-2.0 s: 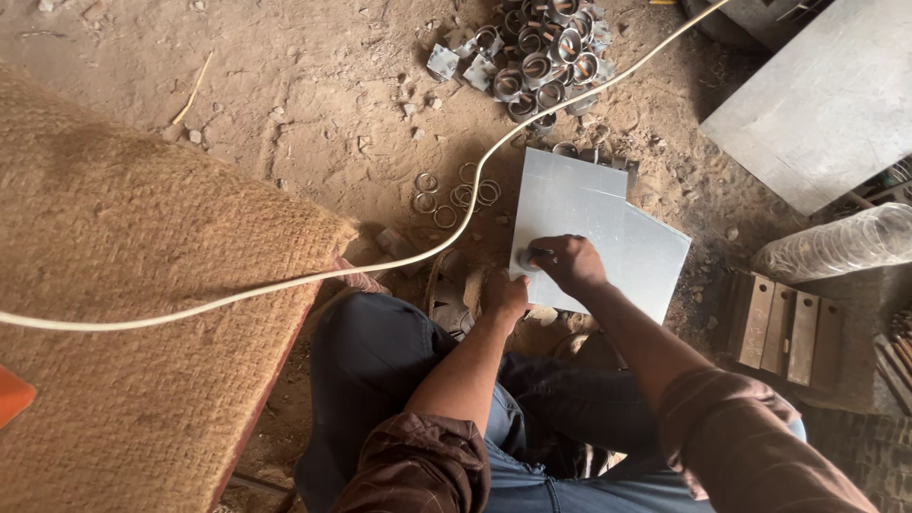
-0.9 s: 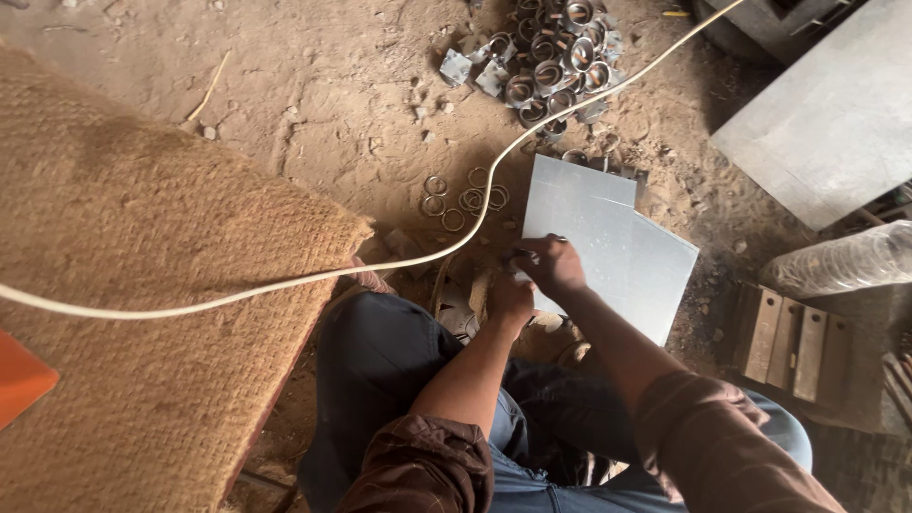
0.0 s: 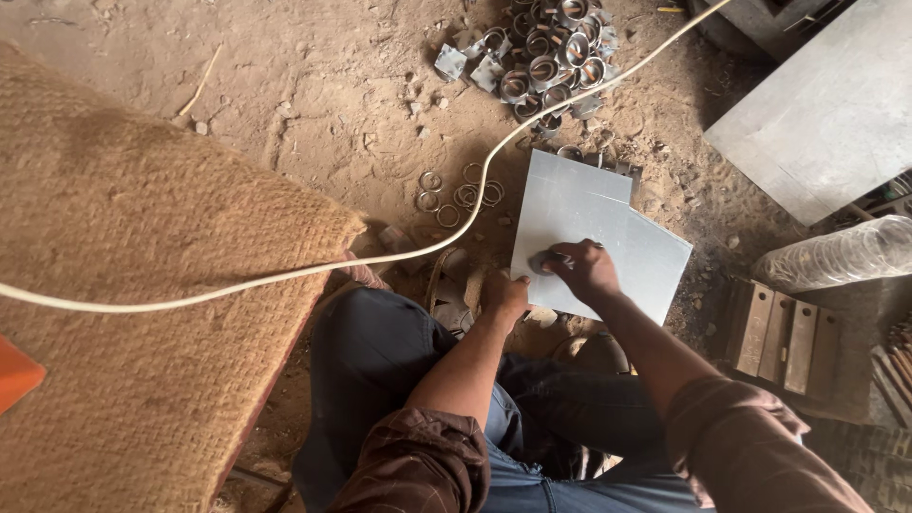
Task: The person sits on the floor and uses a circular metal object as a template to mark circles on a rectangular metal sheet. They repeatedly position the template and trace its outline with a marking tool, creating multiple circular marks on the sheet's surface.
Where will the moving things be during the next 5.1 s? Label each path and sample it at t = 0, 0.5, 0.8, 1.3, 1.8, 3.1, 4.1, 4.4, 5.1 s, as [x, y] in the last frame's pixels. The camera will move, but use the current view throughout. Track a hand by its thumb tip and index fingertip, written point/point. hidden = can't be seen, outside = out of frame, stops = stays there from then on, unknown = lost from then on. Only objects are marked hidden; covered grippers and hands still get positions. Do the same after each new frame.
rectangular metal sheet with scribed lines: [570, 235] [569, 235] [564, 237] [562, 234] [562, 248] [560, 258] [624, 289] [619, 282] [586, 293]
small square metal template: [517, 274] [518, 274] [512, 275] [510, 271] [496, 279] [496, 291] [471, 243] [451, 243] hidden
small dark marking tool: [547, 258] [539, 256] [533, 261] [581, 292] [553, 334] hidden hidden hidden hidden
left hand: [528, 278]/[523, 280] [527, 278]/[521, 278] [524, 278]/[515, 277] [520, 274]/[513, 273] [510, 295]/[487, 279] [518, 306]/[515, 304] [480, 246]/[475, 238] [460, 239]/[454, 233] [508, 261]/[499, 262]
right hand: [543, 265]/[545, 250] [536, 262]/[539, 248] [533, 264]/[537, 249] [575, 296]/[577, 291] [552, 345]/[554, 337] [572, 305]/[553, 310] [700, 309]/[686, 305] [711, 311]/[688, 306] [683, 309]/[661, 311]

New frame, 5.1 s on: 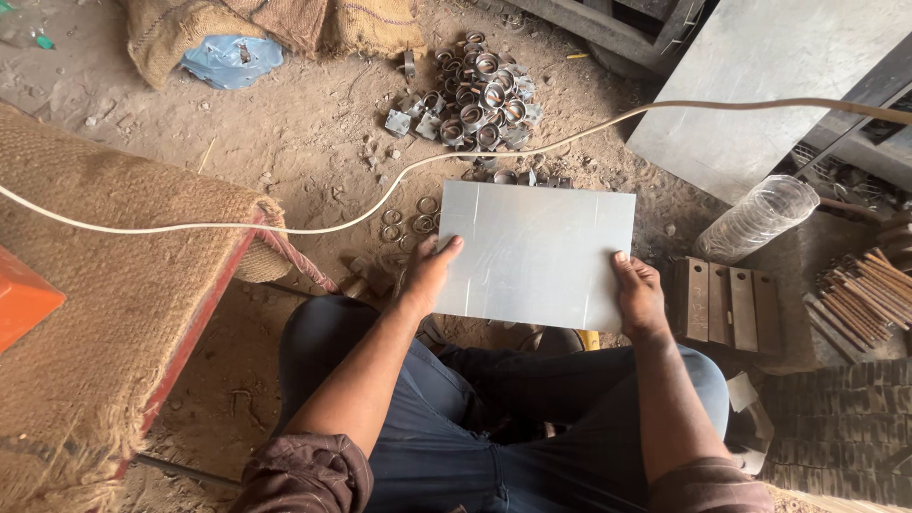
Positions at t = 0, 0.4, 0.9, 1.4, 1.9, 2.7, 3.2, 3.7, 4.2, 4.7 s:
right hand: [620, 254]/[604, 260] [605, 254]/[603, 269] stops

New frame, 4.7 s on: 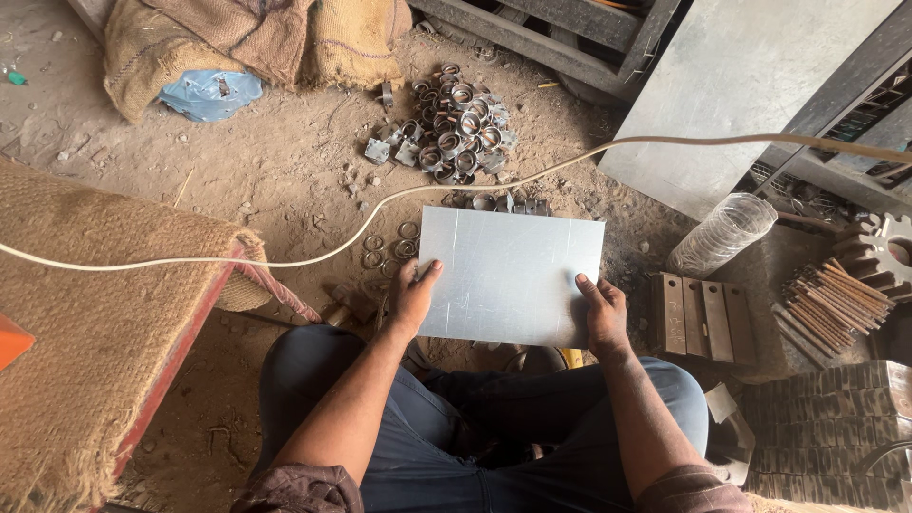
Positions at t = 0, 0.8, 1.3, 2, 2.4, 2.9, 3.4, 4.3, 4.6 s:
rectangular metal sheet with scribed lines: [509, 276] [508, 276] [509, 275] [494, 287] stops

